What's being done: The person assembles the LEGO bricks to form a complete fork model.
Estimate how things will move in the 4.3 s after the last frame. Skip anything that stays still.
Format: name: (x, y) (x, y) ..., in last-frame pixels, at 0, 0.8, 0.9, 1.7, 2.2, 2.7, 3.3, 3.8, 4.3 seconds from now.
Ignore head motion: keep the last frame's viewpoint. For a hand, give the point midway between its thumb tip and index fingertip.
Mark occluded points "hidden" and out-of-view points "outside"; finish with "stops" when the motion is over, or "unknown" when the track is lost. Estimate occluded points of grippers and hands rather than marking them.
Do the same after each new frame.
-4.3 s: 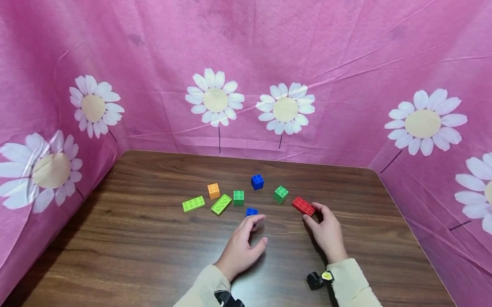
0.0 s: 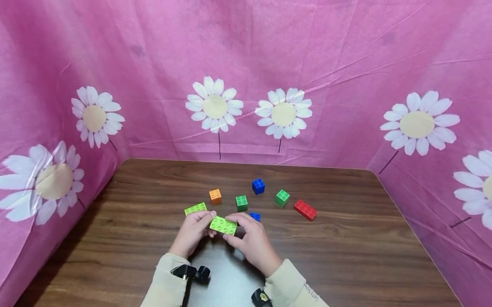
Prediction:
lime green flat LEGO plate: (223, 226) (232, 218) (234, 217) (236, 217) (236, 217) (239, 220) (248, 236) (264, 240) (276, 245)
lime green flat LEGO plate: (195, 209) (195, 209) (195, 209) (196, 211) (197, 211) (198, 209) (200, 218) (211, 226) (231, 239)
left hand: (221, 219) (184, 208) (185, 208) (189, 216) (193, 214) (195, 214) (197, 223) (209, 231) (230, 244)
right hand: (228, 230) (237, 223) (239, 221) (240, 220) (240, 221) (244, 223) (253, 240) (270, 245) (281, 250)

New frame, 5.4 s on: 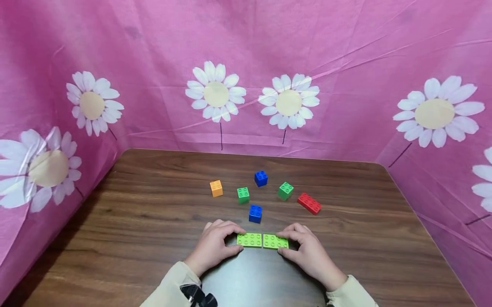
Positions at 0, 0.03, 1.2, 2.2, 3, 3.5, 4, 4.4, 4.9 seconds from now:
left hand: (248, 244) (248, 243) (250, 244) (250, 244) (250, 245) (237, 227) (210, 201) (208, 190) (218, 189)

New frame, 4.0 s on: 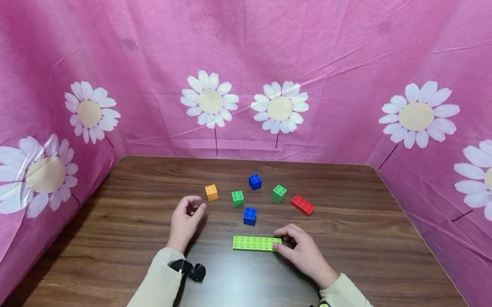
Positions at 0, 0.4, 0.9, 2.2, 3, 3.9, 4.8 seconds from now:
orange square LEGO brick: (211, 192) (211, 192) (211, 191) (211, 208) (228, 218) (255, 235) (257, 237)
left hand: (205, 204) (203, 194) (213, 192) (211, 210) (229, 221) (258, 237) (260, 240)

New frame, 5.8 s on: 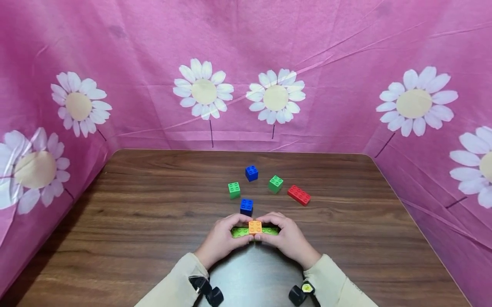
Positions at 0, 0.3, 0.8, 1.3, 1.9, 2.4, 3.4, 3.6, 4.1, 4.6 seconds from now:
left hand: (259, 232) (258, 233) (259, 235) (249, 235) stops
right hand: (259, 233) (259, 233) (259, 234) (260, 233) (270, 220) (282, 198) (283, 182) stops

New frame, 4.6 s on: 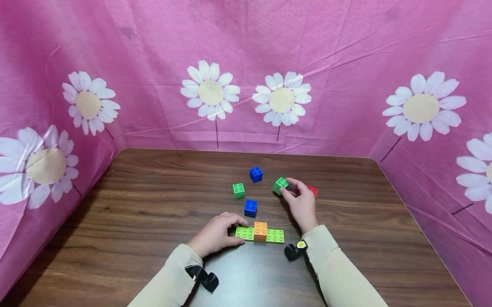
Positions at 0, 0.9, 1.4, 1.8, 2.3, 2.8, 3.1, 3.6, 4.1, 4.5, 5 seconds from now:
green square LEGO brick: (280, 186) (279, 195) (278, 201) (277, 210) (277, 223) (278, 231) stops
right hand: (289, 185) (288, 194) (286, 201) (286, 210) (285, 223) (286, 231) stops

